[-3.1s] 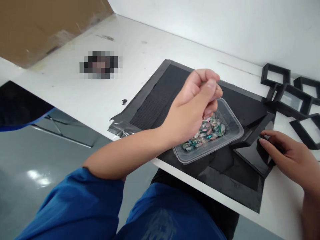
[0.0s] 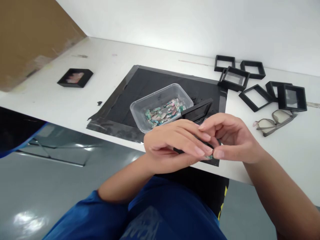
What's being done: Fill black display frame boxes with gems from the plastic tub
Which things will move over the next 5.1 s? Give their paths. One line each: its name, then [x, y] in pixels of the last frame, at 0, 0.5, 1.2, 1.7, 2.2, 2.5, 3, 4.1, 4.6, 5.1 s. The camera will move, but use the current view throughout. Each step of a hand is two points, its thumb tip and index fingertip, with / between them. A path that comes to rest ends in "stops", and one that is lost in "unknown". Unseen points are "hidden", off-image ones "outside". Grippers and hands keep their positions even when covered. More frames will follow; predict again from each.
small pale green gem: [210, 157] [200, 153] [176, 141] [178, 143] [180, 145] [179, 147] [182, 148] [187, 159] [187, 155] [186, 151]
left hand: [211, 162]/[203, 161] [202, 156]/[199, 157] [179, 120]/[182, 121] [161, 153]/[161, 154] [162, 153]/[163, 147] [182, 156]/[183, 154] [186, 156]/[187, 150] [197, 170]/[189, 160] [197, 168]/[193, 165] [194, 166]/[192, 165]
right hand: [210, 158]/[201, 132] [199, 164]/[199, 153] [194, 132]/[194, 134] [183, 148]/[184, 145] [188, 148]/[192, 148] [190, 148]/[192, 151] [191, 150]/[193, 153] [194, 161]/[198, 165] [199, 166]/[204, 173] [196, 165]/[201, 172]

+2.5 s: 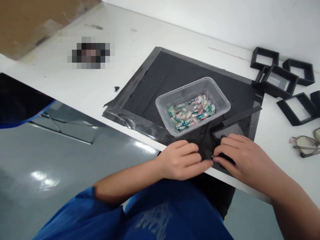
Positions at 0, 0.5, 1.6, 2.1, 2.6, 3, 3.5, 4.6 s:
small pale green gem: [213, 157] [216, 159] [219, 172] [223, 171] [228, 170] [233, 169] [239, 183] [230, 140]
left hand: [208, 164]/[210, 162] [212, 164]/[212, 157] [224, 181]/[213, 168] [222, 179]/[218, 175] [219, 177]/[217, 175] [224, 169]/[224, 163] [233, 184]/[230, 177] [214, 165]/[225, 170]
right hand: [216, 156]/[217, 159] [216, 158]/[218, 161] [218, 169]/[222, 175] [222, 175]/[230, 185] [220, 175]/[227, 184] [227, 176]/[225, 172] [239, 198]/[238, 188] [233, 145]/[225, 139]

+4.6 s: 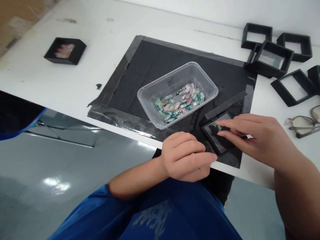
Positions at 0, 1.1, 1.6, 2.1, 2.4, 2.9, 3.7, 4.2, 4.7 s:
small pale green gem: [218, 128] [211, 131] [208, 131] [208, 130] [208, 130] [208, 130] [208, 130] [208, 130] hidden
left hand: [203, 155]/[213, 159] [224, 184]/[202, 176] [181, 99]/[167, 105] [190, 75]/[179, 63] [184, 95]/[183, 80] [186, 103]/[190, 91] [184, 101]/[183, 103] [188, 104]/[188, 97] [189, 100]/[191, 92]
right hand: [224, 133]/[216, 128] [219, 132]/[216, 135] [215, 131]/[210, 132] [225, 123]/[221, 127] [216, 122]/[225, 131] [216, 126]/[222, 131] [218, 127]/[222, 131] [219, 129]/[225, 134] [217, 126]/[223, 133]

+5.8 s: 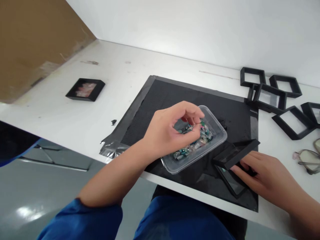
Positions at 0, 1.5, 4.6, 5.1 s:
black hinged display frame box: [234, 164] [232, 157] stops
sparkly teal gem: [202, 123] [260, 195] [277, 191] [273, 163]
left hand: [195, 125]/[203, 121] [221, 203]/[270, 219] [270, 215]/[246, 192] unknown
right hand: [233, 166]/[237, 168] [268, 213]/[260, 195] [271, 205]/[284, 188] [265, 172]/[261, 152]

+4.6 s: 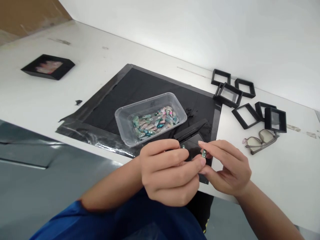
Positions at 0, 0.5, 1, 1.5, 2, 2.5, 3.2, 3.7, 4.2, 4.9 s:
black hinged display frame box: [193, 139] [193, 139] [193, 139] [193, 139] [193, 139] [193, 139] [193, 139] [193, 139] [193, 139] [179, 138]
sparkly teal gem: [204, 154] [209, 136] [193, 144] [192, 144] [189, 143] [187, 145] [185, 145] [185, 145] [183, 149] [183, 149]
right hand: [198, 164]/[197, 143] [205, 145]/[200, 127] [192, 150]/[191, 138] [193, 149]/[192, 138] [194, 147]/[192, 142] [193, 149]/[190, 145] [193, 152]/[189, 146] [193, 152]/[189, 146] [193, 152]/[189, 146] [195, 149]/[196, 148]

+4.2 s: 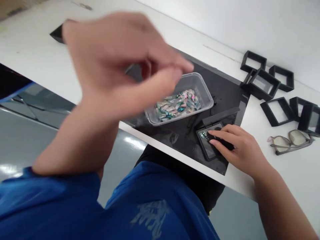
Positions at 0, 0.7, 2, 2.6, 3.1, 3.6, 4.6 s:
right hand: [213, 141]/[209, 134] [216, 138]/[216, 137] stops

